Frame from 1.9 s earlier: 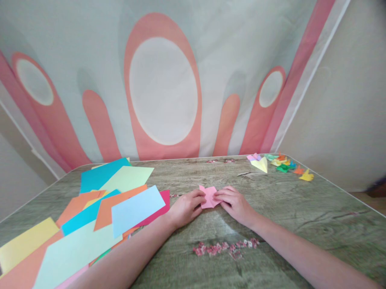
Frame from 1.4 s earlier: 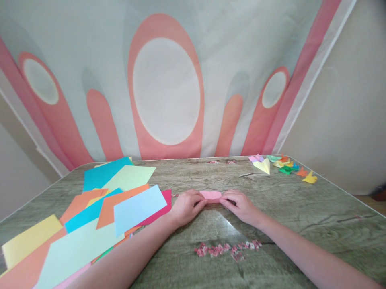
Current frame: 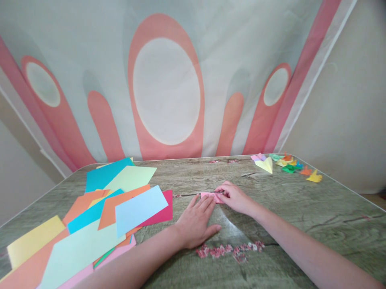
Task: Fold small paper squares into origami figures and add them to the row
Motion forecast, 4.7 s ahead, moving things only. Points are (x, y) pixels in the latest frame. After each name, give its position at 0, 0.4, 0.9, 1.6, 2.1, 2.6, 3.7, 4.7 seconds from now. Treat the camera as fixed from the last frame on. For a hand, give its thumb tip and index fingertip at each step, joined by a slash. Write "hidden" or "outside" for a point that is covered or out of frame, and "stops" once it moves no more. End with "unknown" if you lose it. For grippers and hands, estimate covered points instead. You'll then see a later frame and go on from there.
right hand: (219, 195)/(215, 193) (219, 195)/(215, 195) (220, 194)/(219, 197) (222, 194)/(225, 197) (221, 196)/(220, 195) (220, 195)/(220, 196) (217, 204)/(208, 201) (223, 203)/(219, 204)

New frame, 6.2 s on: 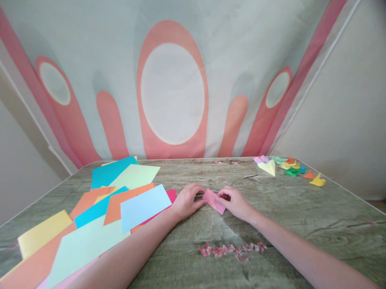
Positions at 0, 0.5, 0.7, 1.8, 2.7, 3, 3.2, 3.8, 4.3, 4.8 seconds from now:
small pink origami paper: (214, 201) (216, 193) (214, 194) (213, 199) stops
right hand: (217, 199)/(218, 201) (219, 194)/(221, 195) (216, 198)/(220, 196) (224, 195)/(220, 187) (223, 195)/(220, 190) (223, 194)/(219, 190) (223, 194)/(219, 190) (224, 193)/(221, 191) (225, 193)/(221, 192) (222, 198)/(217, 194)

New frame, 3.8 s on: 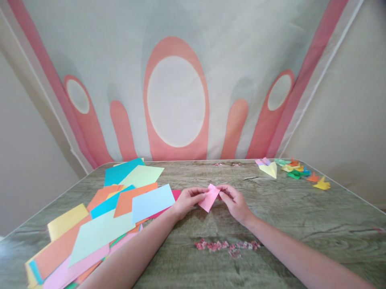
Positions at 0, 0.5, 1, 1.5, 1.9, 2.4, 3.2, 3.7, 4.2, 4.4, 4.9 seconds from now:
small pink origami paper: (209, 197) (209, 199) (209, 199) (211, 199) (210, 201) (211, 203) (210, 207) (210, 208) (215, 195) stops
left hand: (207, 196)/(209, 191) (206, 198)/(209, 192) (206, 200)/(209, 193) (208, 201)/(210, 194) (209, 205)/(210, 197) (209, 201)/(209, 201) (211, 200)/(210, 199) (211, 201)/(210, 198) (208, 195)/(208, 193) stops
right hand: (220, 193)/(217, 190) (220, 193)/(217, 191) (218, 197)/(214, 194) (219, 197)/(214, 194) (217, 198)/(214, 199) (215, 198)/(213, 202) (214, 199)/(212, 199) (213, 199)/(213, 201) (220, 192)/(220, 194) stops

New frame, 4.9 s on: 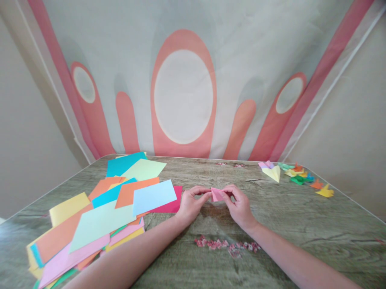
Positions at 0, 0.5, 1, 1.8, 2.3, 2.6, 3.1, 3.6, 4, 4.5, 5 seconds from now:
small pink origami paper: (218, 194) (217, 196) (215, 198) (214, 202) (214, 202) (215, 202) (216, 205) (216, 205) (215, 203) stops
left hand: (211, 193)/(212, 192) (211, 193)/(210, 193) (213, 195)/(211, 195) (213, 197)/(213, 197) (214, 198)/(216, 200) stops
right hand: (222, 194)/(222, 195) (220, 196)/(219, 197) (220, 197)/(216, 197) (217, 199)/(214, 201) (218, 199)/(213, 199) (218, 198)/(213, 199) (217, 198)/(214, 201) (218, 197)/(214, 201) (217, 198)/(216, 202) (215, 200)/(215, 203) (214, 202)/(219, 209)

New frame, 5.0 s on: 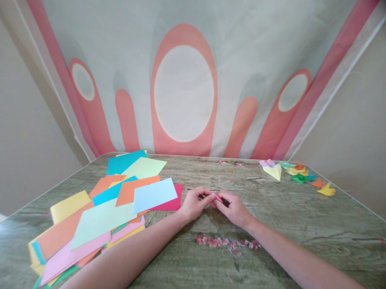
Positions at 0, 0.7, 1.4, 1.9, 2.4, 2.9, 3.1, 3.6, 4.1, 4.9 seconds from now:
small pink origami paper: (215, 199) (206, 188) (212, 197) stops
left hand: (215, 196)/(216, 199) (205, 183)/(206, 189) (213, 193)/(213, 186) (211, 197)/(217, 196) (208, 201)/(217, 196) (207, 200)/(216, 198) (207, 201)/(217, 197) (205, 202)/(216, 195) stops
right hand: (215, 201)/(220, 207) (212, 206)/(212, 201) (217, 200)/(211, 201) (217, 202)/(212, 201) (221, 201)/(211, 200) (218, 202)/(209, 200) (218, 203)/(210, 202) (221, 206)/(210, 204) (225, 211)/(209, 210) (223, 200)/(213, 196)

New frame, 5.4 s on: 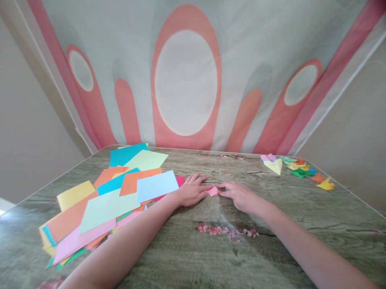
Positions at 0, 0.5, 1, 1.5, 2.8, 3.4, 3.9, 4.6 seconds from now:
left hand: (209, 193)/(215, 186) (210, 195)/(215, 186) (210, 195)/(215, 188) (212, 195)/(213, 191) (202, 194)/(205, 192) (206, 197)/(211, 192) (208, 200)/(211, 195) (213, 204)/(219, 195)
right hand: (229, 195)/(216, 194) (224, 189)/(213, 185) (224, 189)/(212, 185) (221, 190)/(212, 184) (222, 192)/(210, 187) (221, 195)/(210, 189) (231, 195)/(215, 196) (220, 195)/(216, 193)

